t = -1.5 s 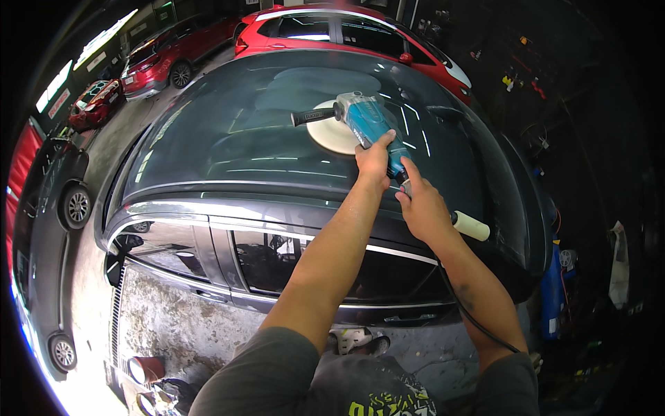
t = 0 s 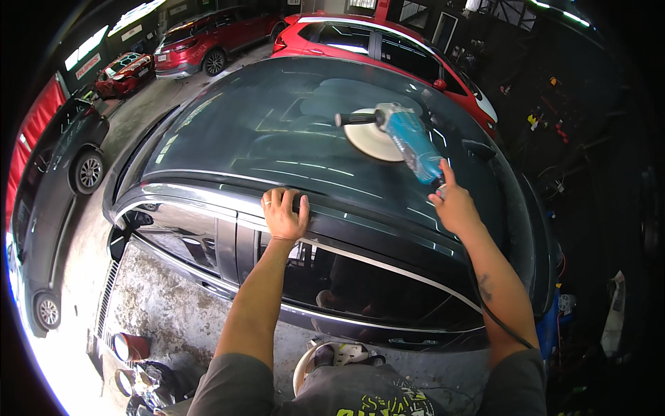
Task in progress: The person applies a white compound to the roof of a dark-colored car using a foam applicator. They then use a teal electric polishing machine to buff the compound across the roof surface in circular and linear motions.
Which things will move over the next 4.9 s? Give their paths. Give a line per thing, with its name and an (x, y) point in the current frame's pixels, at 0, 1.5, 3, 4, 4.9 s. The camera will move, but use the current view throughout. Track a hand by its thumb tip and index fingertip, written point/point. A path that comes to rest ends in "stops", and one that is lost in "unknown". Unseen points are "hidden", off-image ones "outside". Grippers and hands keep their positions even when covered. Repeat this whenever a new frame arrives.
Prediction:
teal electric polisher with white pad: (400, 135) (406, 133) (338, 99) (413, 109) (338, 79)
left hand: (304, 197)/(299, 192) (295, 202)/(291, 199) stops
right hand: (433, 197)/(444, 159) (449, 194)/(456, 155) (378, 137)/(377, 103) (436, 155)/(446, 125) (371, 111)/(370, 85)

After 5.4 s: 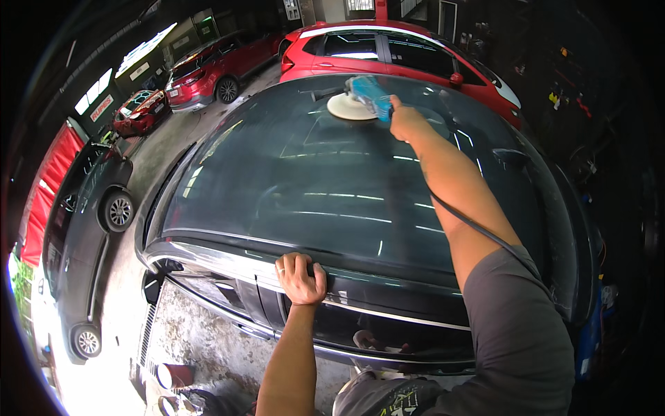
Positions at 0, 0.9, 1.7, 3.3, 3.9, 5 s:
teal electric polisher with white pad: (363, 98) (462, 121) (420, 113) (343, 127) (336, 148) (328, 118)
right hand: (403, 125)/(399, 96) (484, 158)/(493, 126) (456, 149)/(460, 114) (396, 153)/(387, 115) (400, 182)/(386, 140) (374, 145)/(367, 108)

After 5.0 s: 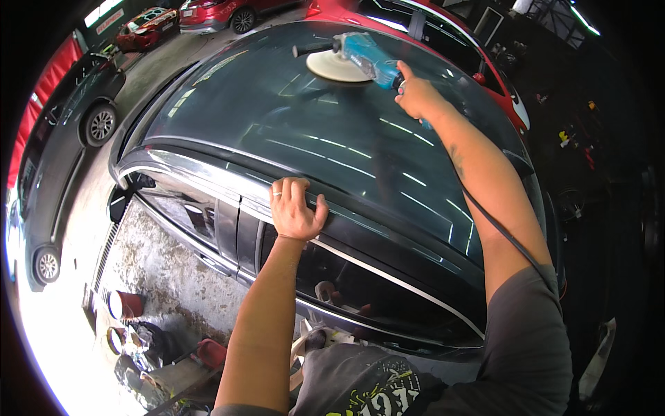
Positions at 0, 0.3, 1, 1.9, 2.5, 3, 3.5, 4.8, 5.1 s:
teal electric polisher with white pad: (359, 58) (361, 52) (424, 71) (482, 115) (413, 76) (371, 69) (489, 125) (393, 53) (440, 72)
right hand: (397, 98)/(401, 62) (397, 85)/(400, 53) (454, 115)/(460, 85) (491, 164)/(509, 136) (439, 128)/(447, 93) (408, 126)/(413, 86) (497, 182)/(515, 153) (422, 94)/(425, 67) (462, 117)/(469, 88)

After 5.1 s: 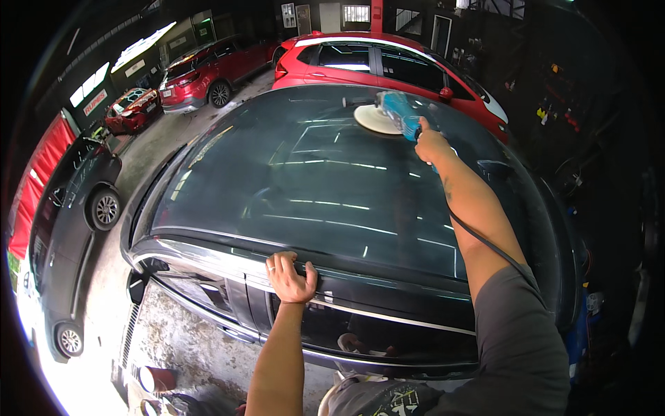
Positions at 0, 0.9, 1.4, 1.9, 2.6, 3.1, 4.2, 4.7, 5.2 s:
teal electric polisher with white pad: (393, 112) (360, 106) (338, 117) (424, 133) (358, 134) (354, 141) (401, 161) (312, 158) (436, 156)
right hand: (425, 148)/(424, 117) (390, 130)/(390, 100) (378, 144)/(378, 112) (456, 176)/(464, 140) (402, 171)/(404, 132) (406, 178)/(404, 137) (449, 211)/(452, 167) (369, 194)/(361, 154) (470, 209)/(479, 169)

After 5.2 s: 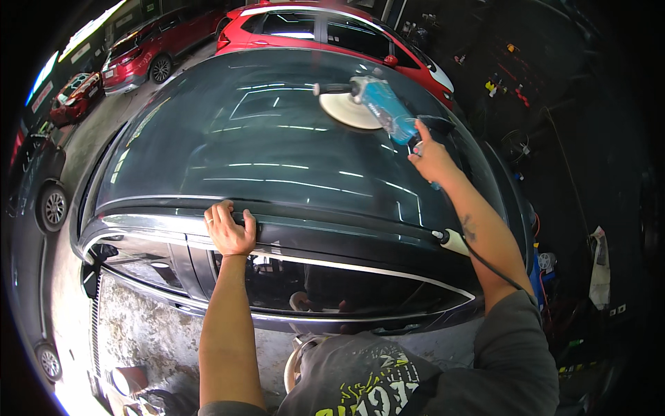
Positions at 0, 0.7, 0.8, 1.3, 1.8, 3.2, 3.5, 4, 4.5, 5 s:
teal electric polisher with white pad: (375, 106) (311, 83) (284, 82) (320, 73) (382, 82) (332, 79) (381, 88) (303, 81) (295, 79) (362, 76)
right hand: (410, 156)/(419, 119) (342, 121)/(349, 87) (314, 120)/(318, 87) (345, 105)/(349, 77) (404, 116)/(411, 91) (367, 113)/(370, 77) (406, 127)/(414, 93) (342, 116)/(345, 78) (333, 111)/(333, 75) (382, 106)/(394, 77)

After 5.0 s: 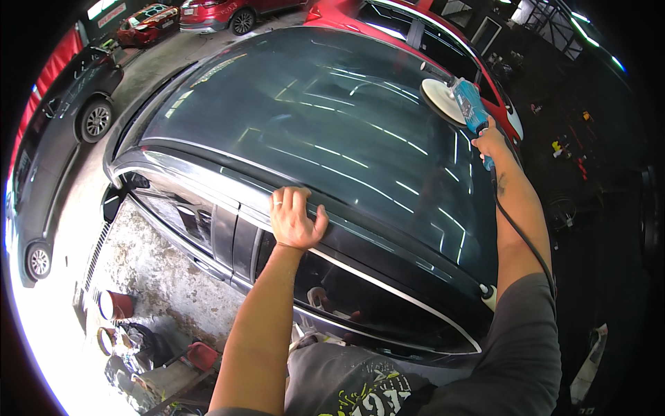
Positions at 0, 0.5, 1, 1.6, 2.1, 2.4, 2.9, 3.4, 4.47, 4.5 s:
teal electric polisher with white pad: (462, 103) (391, 64) (445, 89) (438, 91) (361, 66) (413, 93) (486, 147) (381, 95) (492, 202) (489, 200)
left hand: (319, 207)/(309, 195) (318, 209)/(307, 196) (320, 208)/(309, 194) (318, 207)/(308, 194) (307, 206)/(298, 195) (310, 204)/(299, 193) (312, 202)/(301, 191) (316, 203)/(306, 191) (320, 201)/(312, 193) (330, 205)/(323, 199)
right hand: (472, 141)/(492, 116) (416, 102)/(427, 71) (463, 134)/(477, 103) (458, 138)/(470, 105) (390, 111)/(389, 80) (438, 148)/(444, 114) (487, 207)/(512, 175) (411, 162)/(420, 116) (486, 278)/(516, 244) (485, 279)/(514, 244)

